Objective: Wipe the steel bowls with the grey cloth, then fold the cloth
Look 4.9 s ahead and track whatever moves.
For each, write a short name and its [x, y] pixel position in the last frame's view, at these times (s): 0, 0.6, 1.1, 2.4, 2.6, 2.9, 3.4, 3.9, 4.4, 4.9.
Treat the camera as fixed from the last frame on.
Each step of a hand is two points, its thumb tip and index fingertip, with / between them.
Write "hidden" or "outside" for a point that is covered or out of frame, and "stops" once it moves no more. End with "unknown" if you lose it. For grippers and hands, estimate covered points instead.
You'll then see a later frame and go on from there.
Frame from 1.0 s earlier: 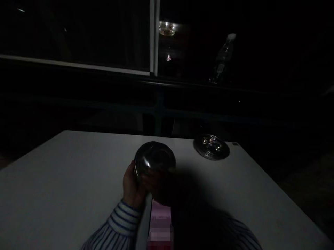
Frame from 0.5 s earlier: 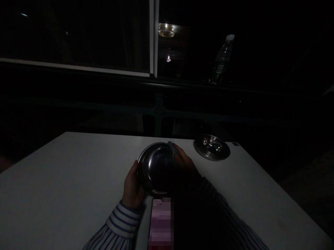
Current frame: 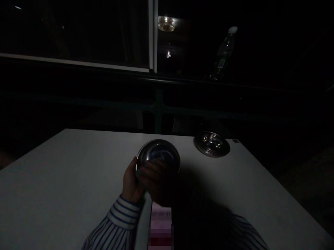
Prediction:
steel bowl: [159, 162] [158, 163] [159, 165] [162, 153] [164, 153] [165, 153] [169, 156] stops
grey cloth: [143, 170] [147, 167] [184, 145] [198, 159] [198, 158] [196, 159] [190, 162] [186, 157] [193, 168] [205, 162]
left hand: [142, 158]/[150, 157] [142, 160]/[148, 157] [142, 160]/[146, 157] [175, 162]/[172, 163] [177, 165]/[174, 165] [179, 165]/[174, 166] [186, 161]/[184, 164] [191, 156]/[192, 159] [188, 162]/[188, 163] [173, 153]/[171, 151]
right hand: [147, 188]/[139, 173] [149, 182]/[146, 163] [186, 146]/[184, 135] [205, 157]/[201, 149] [206, 156]/[200, 151] [205, 158]/[198, 153] [200, 160]/[193, 155] [191, 172]/[188, 157] [205, 161]/[200, 158] [240, 148]/[234, 145]

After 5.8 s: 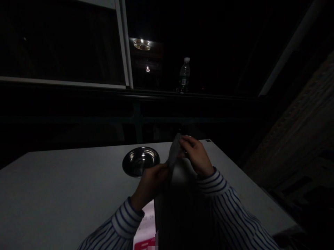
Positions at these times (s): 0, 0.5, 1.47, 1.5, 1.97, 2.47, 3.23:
grey cloth: [174, 156] [163, 170] [164, 169] [165, 173] [165, 169] [167, 171] [148, 178]
left hand: [170, 171]/[172, 170] [161, 164]/[166, 166] [146, 161]/[144, 153] [145, 160]/[143, 153] [140, 163]/[141, 158] [146, 171]/[148, 166] [143, 160]/[150, 162]
right hand: [180, 140]/[178, 138] [164, 172]/[164, 166] [186, 158]/[184, 152] [187, 158]/[185, 153] [192, 158]/[190, 153] [188, 148]/[186, 147] [160, 193]/[157, 184]

